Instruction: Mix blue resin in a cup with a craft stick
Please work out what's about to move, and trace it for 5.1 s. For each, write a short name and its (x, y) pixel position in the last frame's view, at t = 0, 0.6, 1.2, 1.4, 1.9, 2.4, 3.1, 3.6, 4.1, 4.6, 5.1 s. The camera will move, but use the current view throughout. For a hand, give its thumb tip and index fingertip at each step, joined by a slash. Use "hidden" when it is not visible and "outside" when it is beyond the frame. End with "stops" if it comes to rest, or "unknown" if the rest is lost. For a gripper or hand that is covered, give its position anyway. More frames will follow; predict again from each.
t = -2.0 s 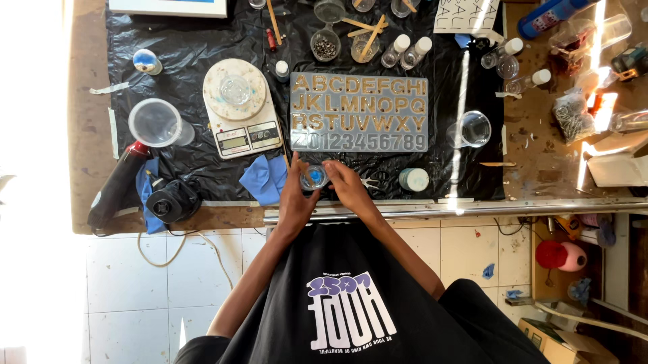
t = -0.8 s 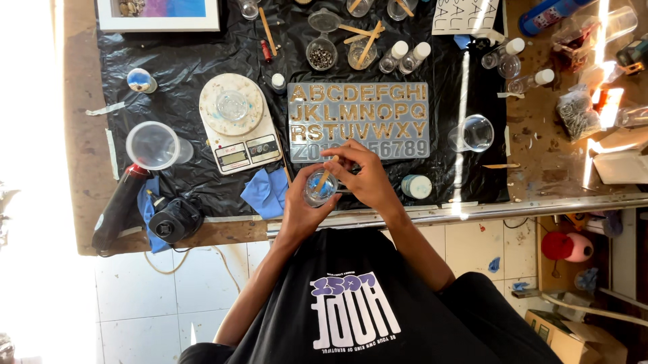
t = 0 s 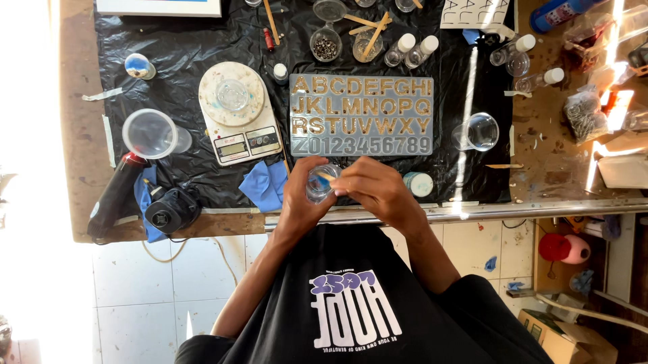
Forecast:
small clear plastic cup of blue resin: (323, 182) (323, 180) (322, 181) (322, 182) (322, 184) (325, 185) (322, 185) (341, 185) (376, 195) (384, 204) (381, 208)
wooden craft stick: (330, 179) (340, 182) (334, 183) (327, 187) (326, 179) (331, 176) (330, 192) (361, 182) (404, 198) (413, 213) (408, 215)
left hand: (338, 188)/(324, 161) (342, 188)/(323, 157) (340, 185)/(324, 159) (340, 188)/(325, 162) (340, 187)/(327, 162) (341, 190)/(329, 164) (343, 191)/(321, 168) (358, 193)/(341, 167) (389, 208)/(383, 177) (399, 218)/(391, 187) (391, 222)/(390, 190)
right hand: (339, 188)/(330, 190) (348, 188)/(340, 188) (336, 183)/(330, 183) (328, 188)/(324, 193) (326, 181)/(320, 185) (335, 178)/(331, 180) (332, 194)/(328, 196) (362, 184)/(358, 184) (407, 199)/(399, 198) (416, 210)/(410, 211) (411, 219)/(404, 220)

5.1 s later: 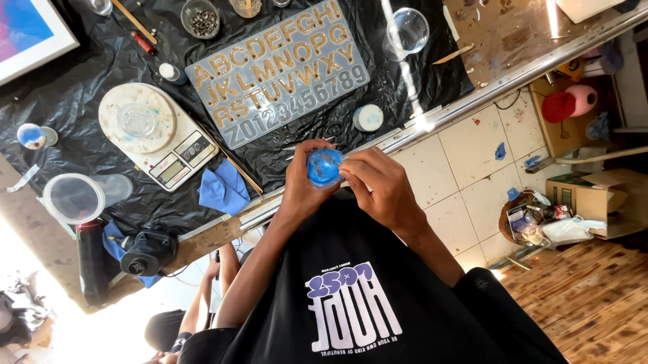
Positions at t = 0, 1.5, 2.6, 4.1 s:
small clear plastic cup of blue resin: (324, 167) (328, 169) (342, 171) (354, 150)
wooden craft stick: (338, 167) (331, 169) (342, 185) (362, 144)
left hand: (341, 175)/(323, 145) (350, 176)/(334, 146) (357, 181)/(346, 151) (368, 164)/(373, 132)
right hand: (341, 170)/(337, 172) (332, 168)/(326, 168) (341, 187)/(337, 189) (368, 147)/(358, 150)

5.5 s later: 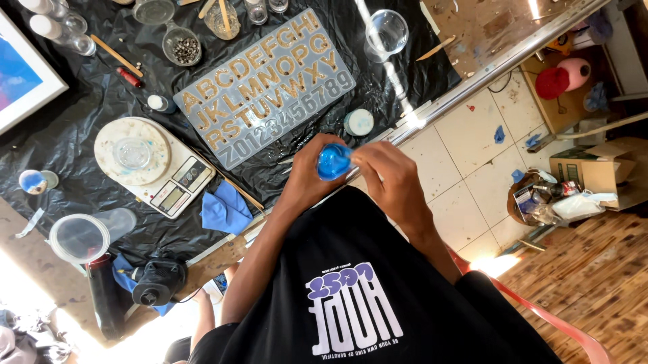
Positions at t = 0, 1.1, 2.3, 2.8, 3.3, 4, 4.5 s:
small clear plastic cup of blue resin: (334, 162) (338, 171) (302, 183) (296, 179) (311, 158) (323, 137) (320, 144)
wooden craft stick: (348, 157) (352, 167) (288, 199) (301, 172) (314, 165) (328, 143) (323, 126)
left hand: (351, 168)/(344, 140) (355, 179)/(347, 151) (322, 197)/(319, 161) (316, 188)/(306, 155) (330, 164)/(318, 137) (346, 146)/(327, 113) (343, 149)/(327, 117)
right hand: (353, 157)/(348, 159) (359, 168)/(354, 169) (290, 200)/(282, 209) (304, 175)/(299, 175) (315, 161)/(310, 169) (329, 144)/(319, 151) (329, 134)/(320, 137)

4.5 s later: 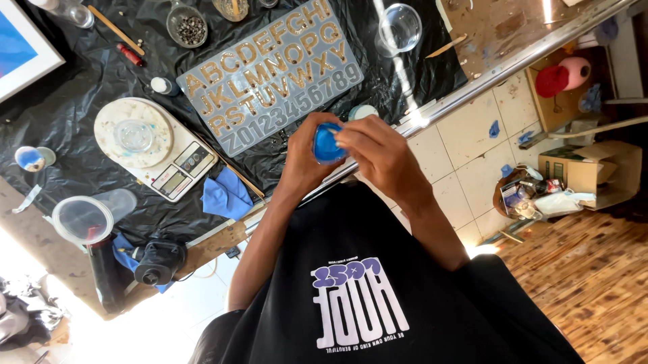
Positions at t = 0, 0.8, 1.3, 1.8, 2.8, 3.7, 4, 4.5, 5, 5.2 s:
small clear plastic cup of blue resin: (328, 143) (313, 151) (308, 152) (301, 156) (290, 169) (279, 176) (276, 176) (284, 182) (274, 192) (272, 197)
wooden craft stick: (336, 131) (312, 138) (309, 140) (307, 143) (300, 163) (278, 194) (277, 189) (265, 179) (261, 198) (277, 193)
left hand: (350, 149)/(337, 117) (333, 159)/(322, 125) (325, 158)/(316, 127) (320, 159)/(302, 131) (300, 159)/(283, 147) (294, 170)/(272, 158) (290, 173)/(268, 158) (299, 196)/(288, 175) (290, 212)/(289, 176) (287, 218)/(285, 180)
right hand: (342, 141)/(332, 142) (318, 144)/(310, 145) (299, 152)/(291, 165) (311, 149)/(305, 154) (314, 165)/(310, 164) (284, 193)/(281, 196) (280, 189)/(279, 188) (272, 183)/(264, 178) (273, 200)/(268, 204) (283, 188)/(279, 190)

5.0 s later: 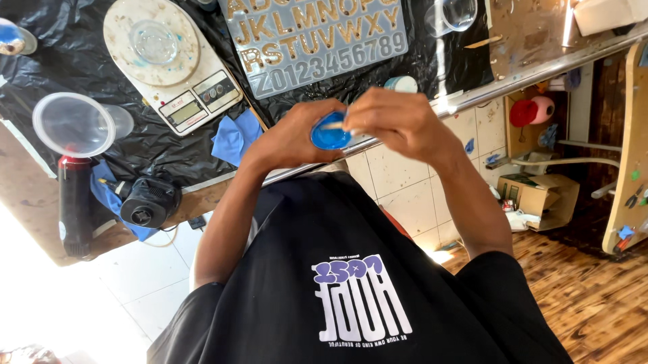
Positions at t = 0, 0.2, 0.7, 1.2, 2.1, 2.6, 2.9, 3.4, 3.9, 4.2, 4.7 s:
small clear plastic cup of blue resin: (331, 131) (329, 136) (319, 133) (324, 132) (326, 141) (309, 145) (291, 146) stops
wooden craft stick: (337, 125) (353, 123) (344, 131) (354, 136) (322, 136) (306, 166) (297, 167) (294, 135) (275, 139) (284, 171) (286, 166)
left hand: (345, 156)/(351, 117) (340, 162)/(348, 120) (330, 157)/(339, 119) (335, 146)/(333, 109) (343, 148)/(332, 116) (327, 149)/(310, 125) (310, 148)/(290, 123) (307, 149)/(289, 115) (311, 151)/(299, 114) (307, 155)/(293, 115) (305, 152)/(291, 119)
right hand: (351, 129)/(341, 134) (364, 119)/(355, 122) (350, 133)/(344, 137) (371, 136)/(366, 137) (332, 138)/(327, 139) (310, 167)/(304, 171) (304, 164)/(298, 175) (301, 135)/(294, 137) (279, 142)/(277, 149) (281, 174)/(293, 179) (295, 173)/(292, 176)

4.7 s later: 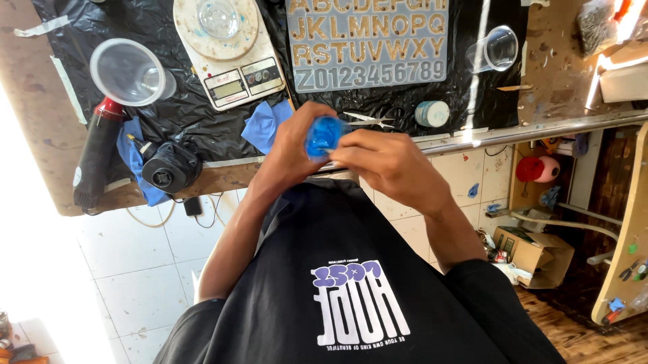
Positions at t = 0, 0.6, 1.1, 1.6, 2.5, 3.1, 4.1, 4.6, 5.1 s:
wooden craft stick: (330, 151) (338, 165) (339, 136) (342, 147) (322, 142) (342, 147) (342, 151) (336, 128) (342, 143)
left hand: (341, 147)/(337, 112) (330, 147)/(324, 124) (336, 143)/(327, 127) (335, 146)/(324, 127) (340, 139)/(327, 121) (342, 141)/(331, 119) (348, 143)/(335, 120) (343, 144)/(331, 118) (340, 143)/(326, 120)
right hand: (338, 159)/(333, 162) (351, 173)/(347, 170) (351, 144)/(346, 141) (345, 151)/(342, 150) (325, 144)/(322, 142) (349, 144)/(345, 148) (347, 149)/(343, 153) (344, 135)/(336, 136) (359, 147)/(349, 147)

